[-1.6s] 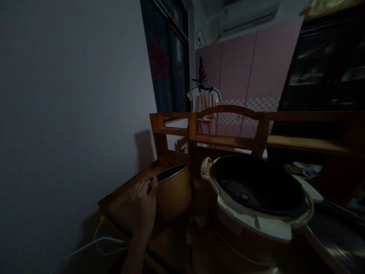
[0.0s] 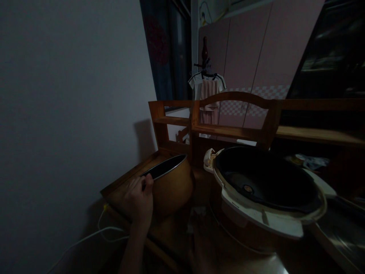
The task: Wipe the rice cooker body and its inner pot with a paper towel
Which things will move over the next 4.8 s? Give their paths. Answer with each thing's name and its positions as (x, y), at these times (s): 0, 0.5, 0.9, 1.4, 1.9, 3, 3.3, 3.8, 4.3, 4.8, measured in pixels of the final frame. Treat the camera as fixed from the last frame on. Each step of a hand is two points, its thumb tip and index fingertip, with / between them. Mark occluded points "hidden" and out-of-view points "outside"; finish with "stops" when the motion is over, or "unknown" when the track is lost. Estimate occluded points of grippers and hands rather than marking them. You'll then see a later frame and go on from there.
golden inner pot: (168, 186) (167, 186) (165, 183) (164, 182) (163, 182) (162, 181) (162, 181) (162, 181) (161, 183) (157, 189)
white paper towel: (196, 217) (195, 217) (195, 217) (194, 217) (195, 216) (195, 217) (195, 217) (195, 216) (194, 206) (182, 166)
left hand: (149, 176)/(150, 186) (148, 174)/(150, 184) (141, 173)/(145, 178) (138, 172)/(143, 179) (135, 172)/(137, 177) (134, 172)/(136, 177) (134, 172)/(136, 177) (134, 172)/(135, 178) (132, 175)/(135, 178) (131, 179)/(136, 182)
right hand: (187, 234)/(188, 213) (196, 237)/(190, 211) (183, 232)/(187, 216) (183, 234)/(187, 219) (191, 235)/(188, 217) (195, 237)/(189, 214) (197, 235)/(190, 212) (186, 230)/(189, 217) (194, 209)/(194, 194) (180, 175)/(180, 163)

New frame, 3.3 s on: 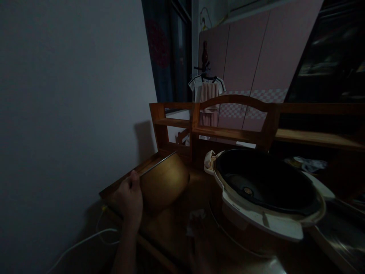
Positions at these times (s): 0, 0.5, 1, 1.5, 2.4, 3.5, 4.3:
golden inner pot: (162, 183) (162, 182) (161, 185) (156, 190) (153, 191) (150, 187) (159, 190)
white paper towel: (195, 219) (195, 218) (194, 208) (183, 167) (169, 177) (164, 179) (162, 189)
left hand: (134, 174)/(136, 179) (134, 173)/(135, 179) (132, 176)/(134, 180) (131, 180)/(136, 184) (129, 175)/(134, 181) (129, 171)/(132, 180) (165, 167)/(160, 172)
right hand: (197, 238)/(190, 214) (186, 233)/(189, 219) (194, 211)/(194, 196) (180, 177)/(180, 164) (163, 196)/(153, 184) (160, 199)/(147, 197) (164, 202)/(152, 213)

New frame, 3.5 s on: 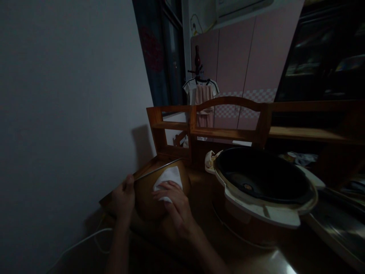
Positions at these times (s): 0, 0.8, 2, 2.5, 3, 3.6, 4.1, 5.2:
golden inner pot: (153, 191) (163, 193) (158, 185) (157, 185) (157, 185) (155, 185) (150, 186) (156, 187)
white paper towel: (168, 181) (167, 191) (194, 176) (186, 173) (188, 175) (178, 169) (162, 178) (177, 193)
left hand: (131, 176)/(135, 186) (168, 170)/(162, 175) (158, 163)/(156, 170) (158, 162)/(156, 168) (156, 162)/(154, 169) (158, 161)/(155, 168) (160, 160)/(158, 166) (162, 162)/(155, 174)
right hand: (165, 201)/(153, 200) (170, 203)/(159, 215) (199, 173)/(190, 170) (183, 176)/(179, 174) (186, 177)/(182, 176) (179, 184)/(176, 170) (167, 193)/(155, 178) (188, 199)/(177, 192)

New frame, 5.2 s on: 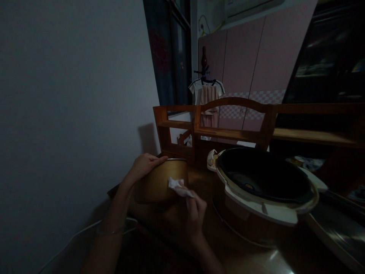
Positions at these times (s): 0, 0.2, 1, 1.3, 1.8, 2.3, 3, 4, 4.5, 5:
white paper towel: (179, 187) (195, 173) (169, 182) (180, 189) (194, 168) (183, 166) (192, 166) (190, 177) (180, 170) (188, 185)
right hand: (190, 194)/(180, 187) (196, 177)/(194, 168) (175, 201)/(164, 190) (193, 189)/(186, 193) (195, 174)/(194, 165) (183, 179)/(181, 166) (192, 178)/(190, 167) (192, 186)/(188, 180) (183, 190)/(177, 174) (189, 201)/(187, 188)

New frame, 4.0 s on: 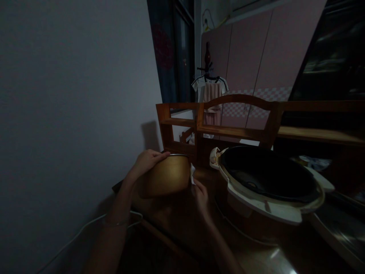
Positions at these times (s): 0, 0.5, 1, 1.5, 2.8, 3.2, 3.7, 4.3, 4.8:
golden inner pot: (164, 176) (162, 176) (164, 176) (164, 178) (165, 175) (169, 168) (165, 170) stops
white paper towel: (193, 174) (182, 167) (191, 182) (192, 165) (168, 177) (166, 181) (190, 175) (192, 181) (191, 184)
left hand: (169, 154)/(163, 164) (170, 154)/(163, 165) (170, 153)/(162, 165) (173, 157)/(166, 168) (177, 151)/(168, 163) (175, 148)/(167, 160) (173, 147)/(165, 158) stops
right hand: (195, 183)/(190, 177) (185, 186)/(180, 171) (191, 198)/(189, 185) (193, 177)/(190, 169) (170, 196)/(161, 179) (174, 205)/(162, 187) (193, 194)/(187, 178) (192, 191)/(188, 182) (190, 191)/(187, 186)

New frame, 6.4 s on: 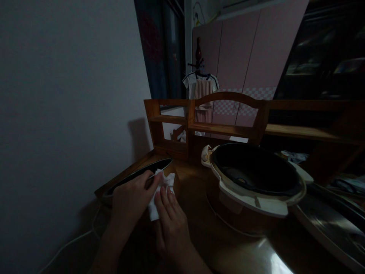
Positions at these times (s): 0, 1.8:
golden inner pot: (145, 190) (160, 189)
white paper towel: (161, 190) (183, 175)
left hand: (158, 176)/(152, 180) (128, 186)/(136, 192)
right hand: (164, 222)/(158, 194) (180, 199)/(178, 177)

